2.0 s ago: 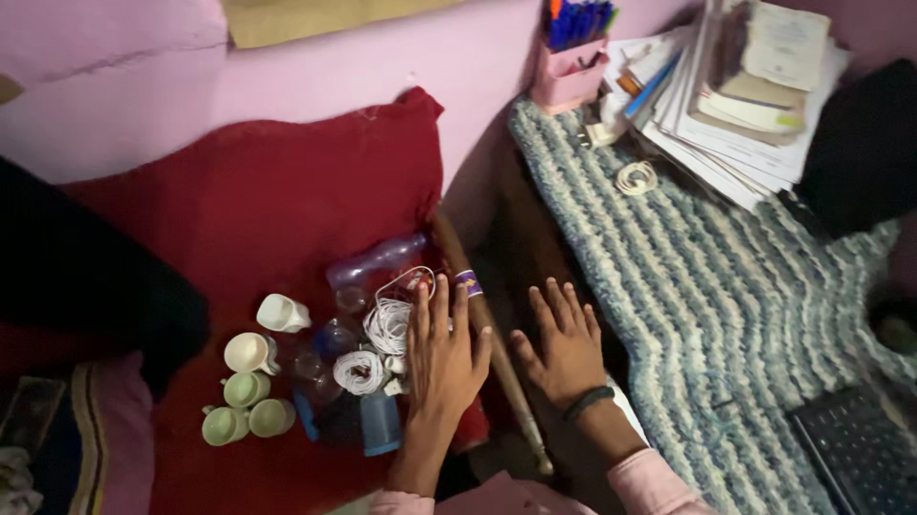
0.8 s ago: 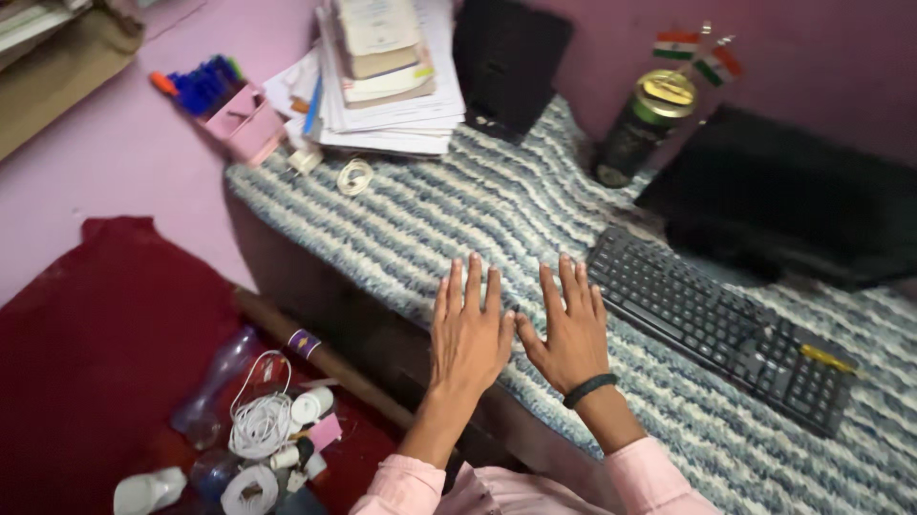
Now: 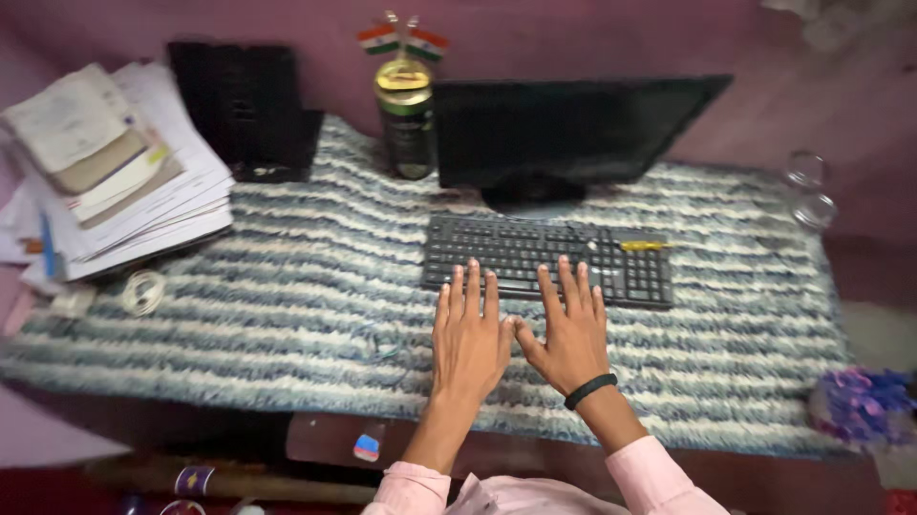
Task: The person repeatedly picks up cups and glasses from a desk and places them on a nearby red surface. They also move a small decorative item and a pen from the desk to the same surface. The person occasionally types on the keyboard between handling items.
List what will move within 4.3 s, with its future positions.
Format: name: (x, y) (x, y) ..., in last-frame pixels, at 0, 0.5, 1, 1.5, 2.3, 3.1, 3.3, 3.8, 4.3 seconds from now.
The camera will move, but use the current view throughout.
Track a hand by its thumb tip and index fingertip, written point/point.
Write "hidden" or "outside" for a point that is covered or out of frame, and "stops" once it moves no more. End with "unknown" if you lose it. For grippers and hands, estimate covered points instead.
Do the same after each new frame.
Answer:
clear glass mug: (810, 212) (810, 212) (810, 212) (810, 212) (815, 218) (704, 269) (659, 278) (605, 275) (533, 301)
left hand: (509, 318)/(487, 273) (608, 292)/(596, 246) (663, 269)/(657, 221) (655, 262)/(648, 219) (643, 261)/(624, 213) (632, 284)/(606, 229) (640, 293)/(598, 234) (618, 308)/(561, 235) (563, 335)/(518, 263)
right hand: (518, 320)/(543, 268) (611, 300)/(646, 257) (704, 264)/(746, 227) (781, 222)/(844, 204) (793, 225)/(864, 221) (733, 282)/(744, 274) (690, 293)/(686, 276) (657, 296)/(613, 274) (568, 331)/(543, 284)

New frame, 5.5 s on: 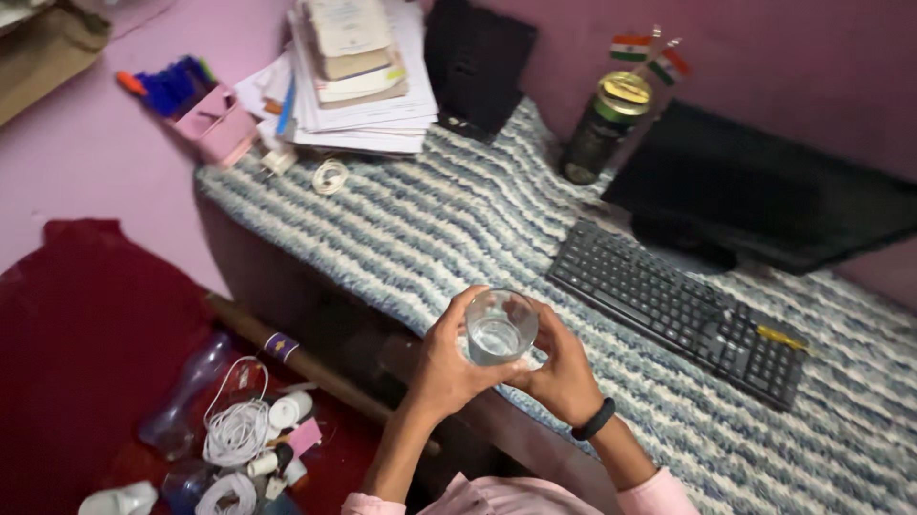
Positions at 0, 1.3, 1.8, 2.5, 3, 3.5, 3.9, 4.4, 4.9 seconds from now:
clear glass mug: (500, 328) (328, 372) (257, 412) (233, 473) (205, 514) outside (104, 511) (118, 500) (129, 490)
left hand: (524, 366)/(487, 288) (347, 406)/(282, 350) (270, 442)/(201, 403) (236, 483)/(206, 490) outside (87, 498)/outside (125, 494)/(88, 507) (120, 485)/(118, 494) (116, 492)/(74, 495)
right hand: (493, 379)/(512, 298) (344, 427)/(321, 341) (270, 472)/(236, 389) (260, 505)/(242, 454) outside/(249, 504) outside (265, 507)/(243, 489) (289, 509)/(271, 485) (159, 493)/(129, 452)

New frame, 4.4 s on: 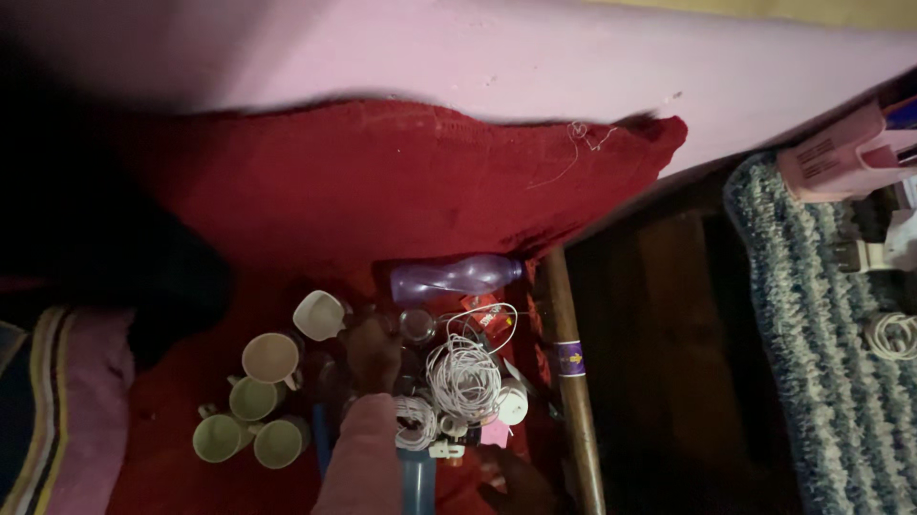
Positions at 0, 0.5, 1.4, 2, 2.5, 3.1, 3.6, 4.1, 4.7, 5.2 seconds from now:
left hand: (403, 328)/(394, 329) (421, 357)/(397, 326) (571, 487)/(544, 417) outside/(758, 486) outside outside outside outside outside outside
right hand: (477, 486)/(476, 445) (471, 427)/(480, 367) (596, 498)/(648, 435) outside outside outside outside outside outside outside

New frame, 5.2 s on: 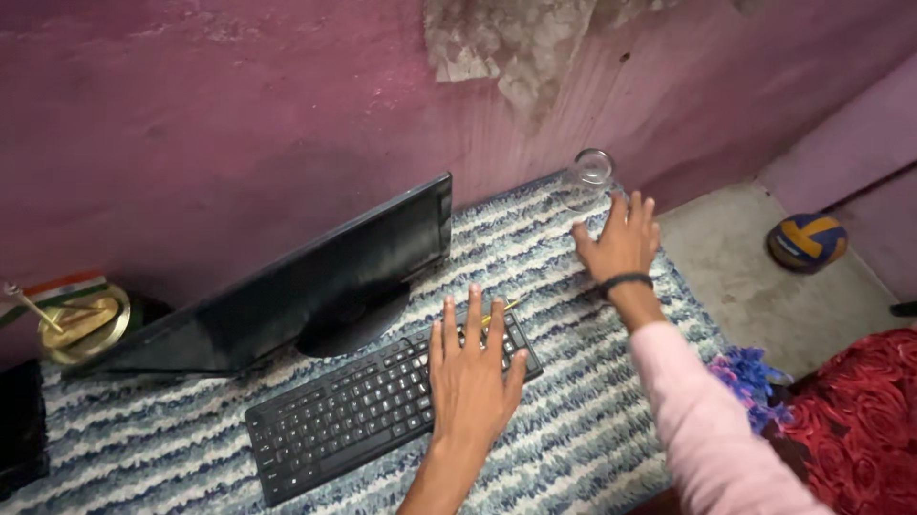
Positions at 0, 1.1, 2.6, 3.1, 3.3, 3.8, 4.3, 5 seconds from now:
clear glass mug: (587, 176) (608, 210) outside outside outside outside outside outside
left hand: (522, 353)/(495, 301) (499, 367)/(460, 326) outside outside outside outside outside outside
right hand: (576, 226)/(619, 191) (594, 217)/(633, 197) outside outside outside outside outside outside

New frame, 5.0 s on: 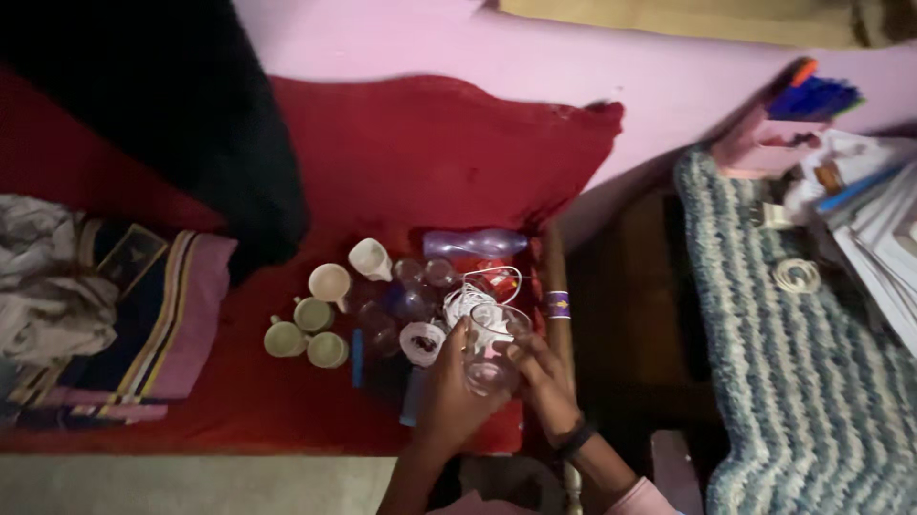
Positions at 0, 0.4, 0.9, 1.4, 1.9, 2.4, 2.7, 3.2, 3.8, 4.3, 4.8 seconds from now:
clear glass mug: (494, 348) (427, 353) (377, 383) (330, 403) (330, 395) (329, 386) (342, 386) (342, 386) (342, 386) hidden hidden
left hand: (514, 380)/(465, 314) (447, 377)/(405, 359) (405, 395)/(394, 382) (345, 402)/(335, 402) (339, 386)/(329, 388) (337, 382)/(327, 384) (356, 370)/(336, 361) (440, 352)/(404, 308) (573, 365)/(555, 303) (690, 429)/(690, 355) (752, 511)/(792, 461)
right hand: (510, 349)/(506, 330) (450, 357)/(444, 349) (391, 382)/(382, 379) (396, 402)/(393, 399) (416, 389)/(412, 386) (411, 402)/(406, 396) (402, 400)/(409, 367) (452, 362)/(462, 316) (591, 378)/(625, 338) (700, 440)/(751, 410) outside/(818, 504)

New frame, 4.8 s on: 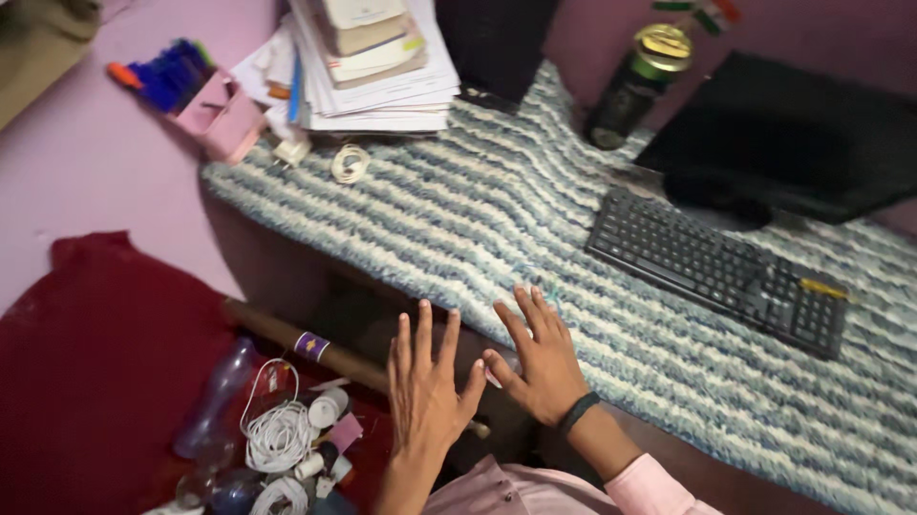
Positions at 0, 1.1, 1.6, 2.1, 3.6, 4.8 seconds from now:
small pot of purple and blue artificial flowers: hidden outside outside outside outside (582, 299)
left hand: (479, 361)/(453, 309) (687, 352)/(695, 303) (806, 364)/(825, 320) (824, 375)/(841, 336) (772, 346)/(778, 300) (596, 338)/(575, 314)
right hand: (490, 356)/(499, 303) (698, 358)/(729, 320) (851, 397)/(897, 381) outside (907, 386)/outside (608, 334)/(604, 297)

